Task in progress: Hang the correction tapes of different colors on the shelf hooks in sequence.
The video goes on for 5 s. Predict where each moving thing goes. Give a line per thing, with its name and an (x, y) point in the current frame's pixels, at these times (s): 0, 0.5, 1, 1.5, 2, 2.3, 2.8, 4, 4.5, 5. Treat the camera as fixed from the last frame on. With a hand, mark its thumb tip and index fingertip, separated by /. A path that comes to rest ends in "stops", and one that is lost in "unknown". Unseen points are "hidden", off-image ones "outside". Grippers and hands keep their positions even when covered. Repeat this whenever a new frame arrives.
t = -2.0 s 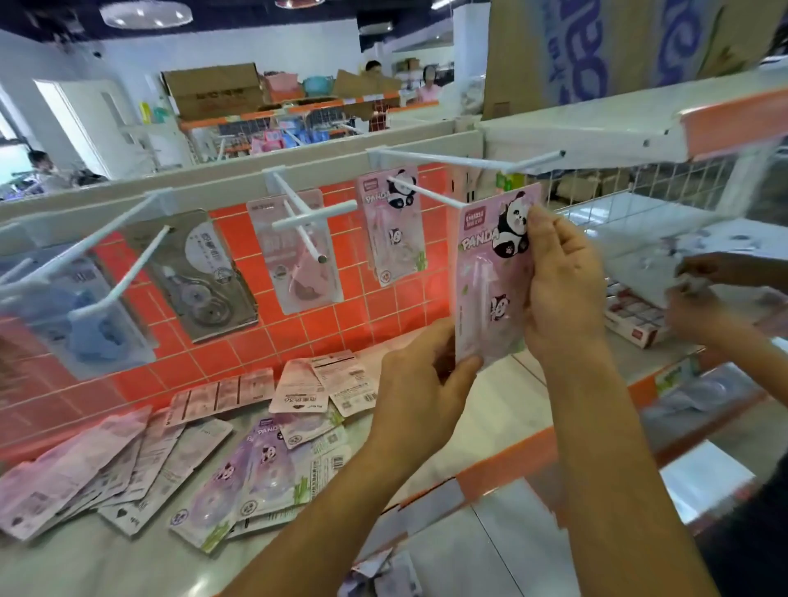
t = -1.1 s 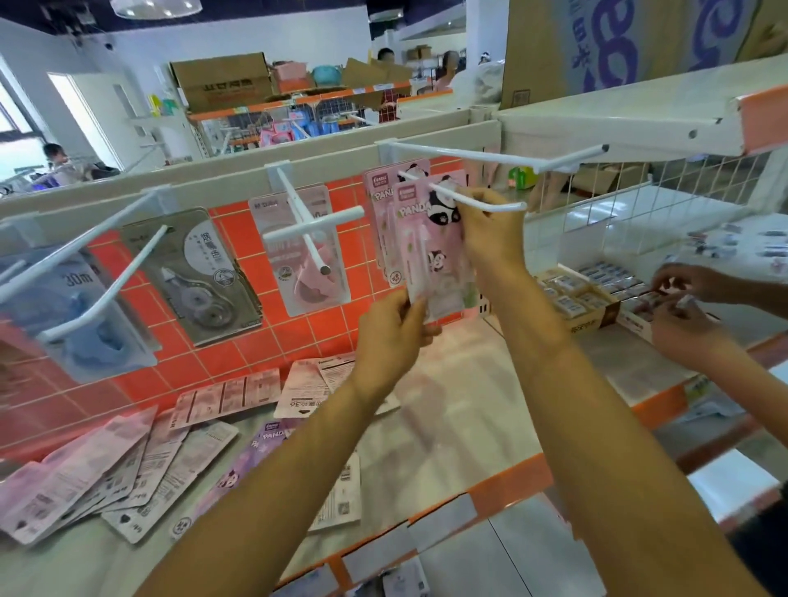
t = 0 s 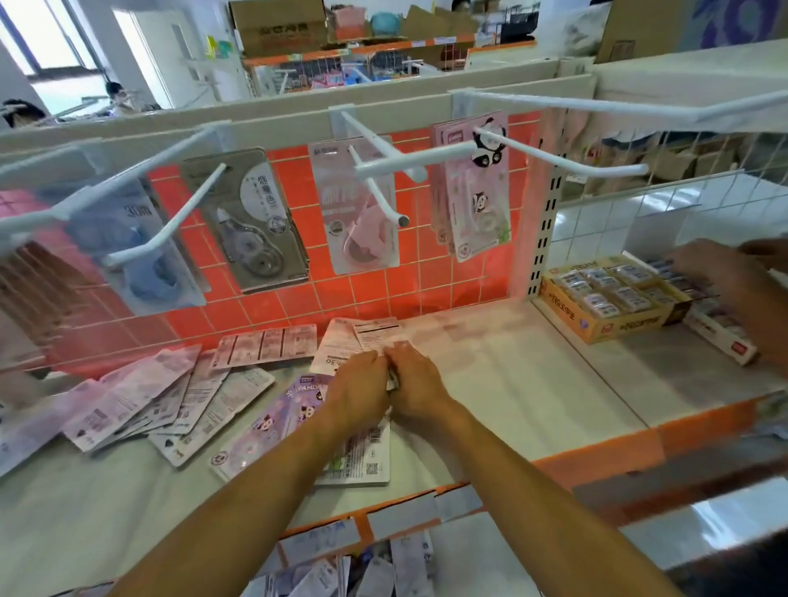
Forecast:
pink panda correction tape pack: (385, 347) (401, 353) (370, 348) (422, 354) (543, 310) (618, 278) (596, 260) (478, 193) stops
left hand: (384, 389)/(386, 368) (382, 383)/(362, 344) (389, 399)/(384, 369) (417, 400)/(428, 375) (480, 362)/(497, 335) (518, 339)/(543, 316) (535, 329)/(543, 301) (394, 318)/(392, 314) (370, 387)/(340, 369) (351, 394)/(342, 375)
right hand: (382, 389)/(382, 366) (433, 355)/(422, 340) (403, 408)/(402, 369) (457, 303)/(444, 304) (585, 234)/(563, 247) (660, 210)/(639, 211) (634, 197)/(621, 195) (485, 212)/(495, 226) (391, 357)/(388, 350) (356, 390)/(338, 375)

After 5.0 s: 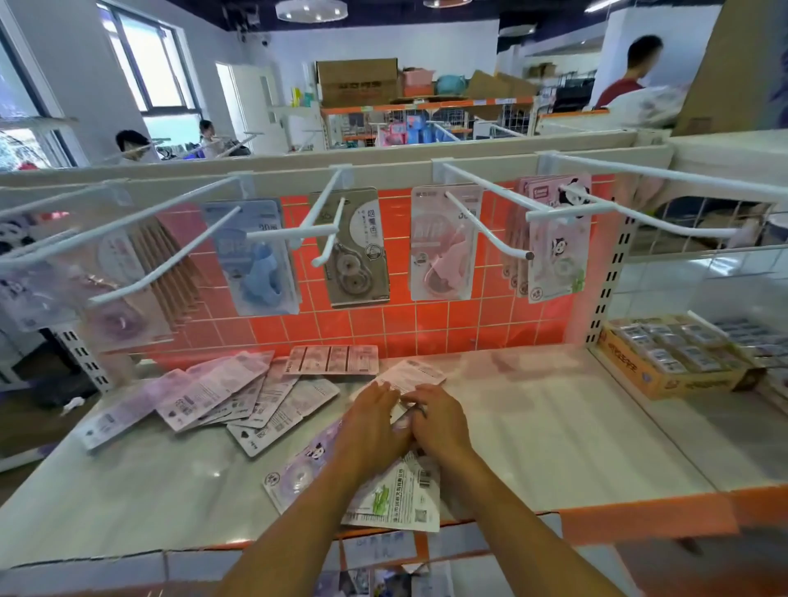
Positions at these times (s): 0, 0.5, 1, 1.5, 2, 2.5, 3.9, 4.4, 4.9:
peach 36 m correction tape pack: (406, 383) (394, 378) (407, 396) (403, 381) (412, 391) (411, 393) (251, 385) (142, 411) outside
left hand: (414, 412)/(404, 394) (396, 419)/(396, 389) (395, 421)/(370, 383) (395, 414)/(366, 365) (400, 420)/(368, 367) (419, 436)/(378, 382) (250, 429)/(255, 411) (150, 446)/(159, 424) outside/(34, 441)
right hand: (418, 410)/(401, 394) (386, 406)/(375, 384) (418, 432)/(415, 409) (428, 397)/(417, 395) (457, 397)/(429, 404) (436, 404)/(424, 404) (288, 357)/(265, 344) (190, 382)/(165, 374) (27, 404)/outside

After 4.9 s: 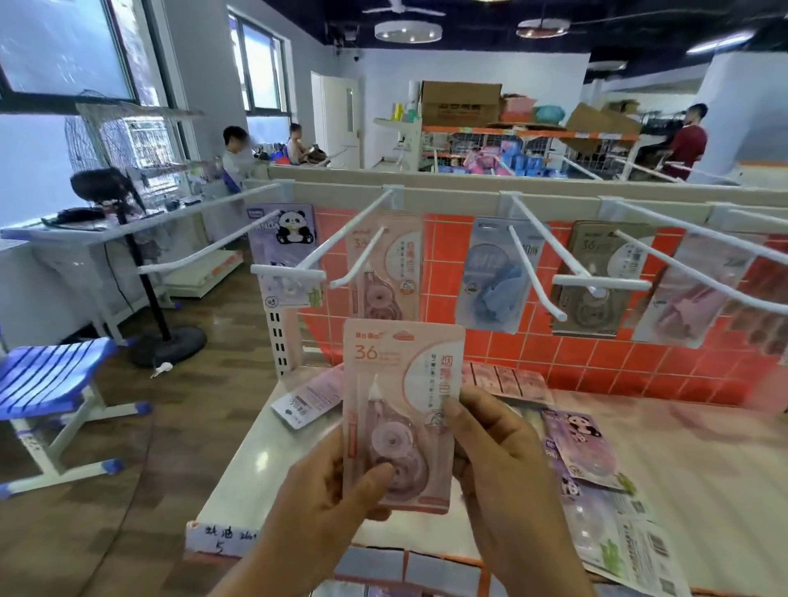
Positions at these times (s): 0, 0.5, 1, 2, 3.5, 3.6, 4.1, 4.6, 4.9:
peach 36 m correction tape pack: (401, 415) (333, 396) (316, 383) (368, 312) (378, 287) stops
peach 36 m correction tape pack: (393, 393) (393, 393) (393, 393) (393, 393) (393, 393) (393, 393) (393, 393) (400, 381) (401, 379)
left hand: (408, 492)/(388, 429) (329, 463)/(331, 395) (306, 441)/(321, 397) (358, 333)/(357, 328) (386, 363)/(377, 351) (371, 380)/(362, 374) (351, 430)/(361, 400) (361, 432)/(378, 378) (368, 410)/(383, 379)
right hand: (443, 400)/(422, 385) (386, 378)/(358, 350) (363, 368)/(336, 352) (395, 305)/(373, 309) (422, 387)/(413, 385) (416, 402)/(408, 399) (389, 418)/(386, 402) (372, 414)/(390, 375) (374, 410)/(391, 376)

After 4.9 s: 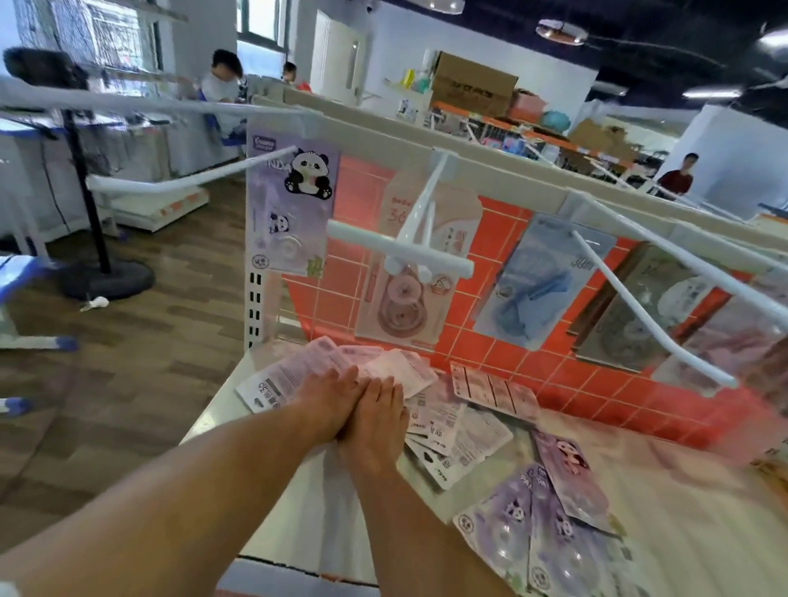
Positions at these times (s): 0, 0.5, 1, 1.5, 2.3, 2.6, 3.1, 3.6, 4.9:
peach 36 m correction tape pack: (392, 375) (390, 386) (373, 456) (463, 496) (502, 458) (499, 412) (555, 422) (488, 447) (396, 405)
left hand: (351, 406)/(371, 373) (358, 424)/(371, 398) (352, 454)/(368, 431) (419, 475)/(431, 453) (460, 432)/(451, 424) (466, 385)/(456, 388) (502, 415)/(482, 401) (481, 383)/(484, 361) (403, 257)/(439, 279)
right hand: (357, 405)/(381, 370) (358, 423)/(375, 386) (375, 456)/(369, 442) (501, 437)/(507, 439) (558, 422)/(551, 405) (530, 404)/(531, 374) (566, 352)/(554, 383) (502, 354)/(509, 348) (450, 305)/(434, 304)

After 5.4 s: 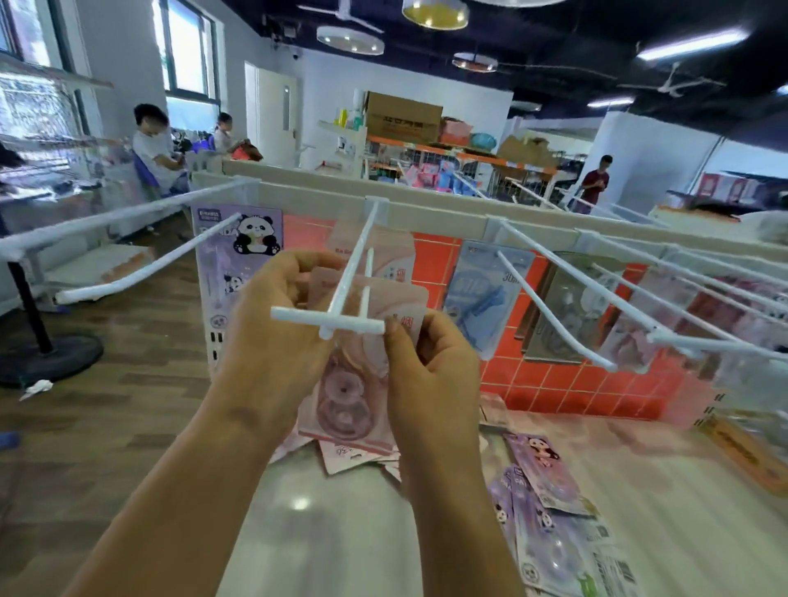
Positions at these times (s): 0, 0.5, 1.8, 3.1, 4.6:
peach 36 m correction tape pack: (361, 362) (362, 304) (364, 313) stops
gray 36 m correction tape pack: (262, 450) (262, 450) (279, 427) (321, 529) (587, 460)
right hand: (386, 316)/(375, 321) (384, 278)/(377, 277) (367, 455)/(362, 454) (335, 516)/(325, 518) (604, 427)/(582, 425)

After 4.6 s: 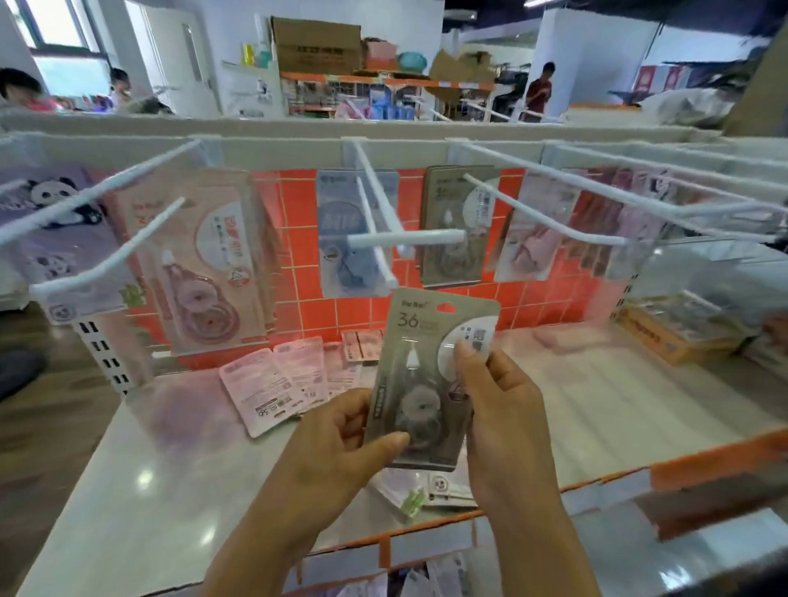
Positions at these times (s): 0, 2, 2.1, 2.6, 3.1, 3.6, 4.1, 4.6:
gray 36 m correction tape pack: (430, 379) (458, 222) stops
purple panda correction tape pack: (465, 389) (465, 389) (465, 389) (470, 381) (451, 382) (335, 419) (200, 451) outside
left hand: (409, 437)/(414, 402) (436, 271)/(405, 281) (441, 316)/(407, 313) (461, 369)/(436, 396) (464, 394)/(434, 361) (335, 460)/(328, 456) (193, 514)/(191, 491) (8, 526)/(9, 489)
right hand: (453, 343)/(435, 345) (476, 214)/(485, 220) (473, 265)/(475, 265) (491, 369)/(484, 349) (467, 369)/(474, 351) (361, 371)/(359, 382) (248, 391)/(225, 395) (19, 388)/outside

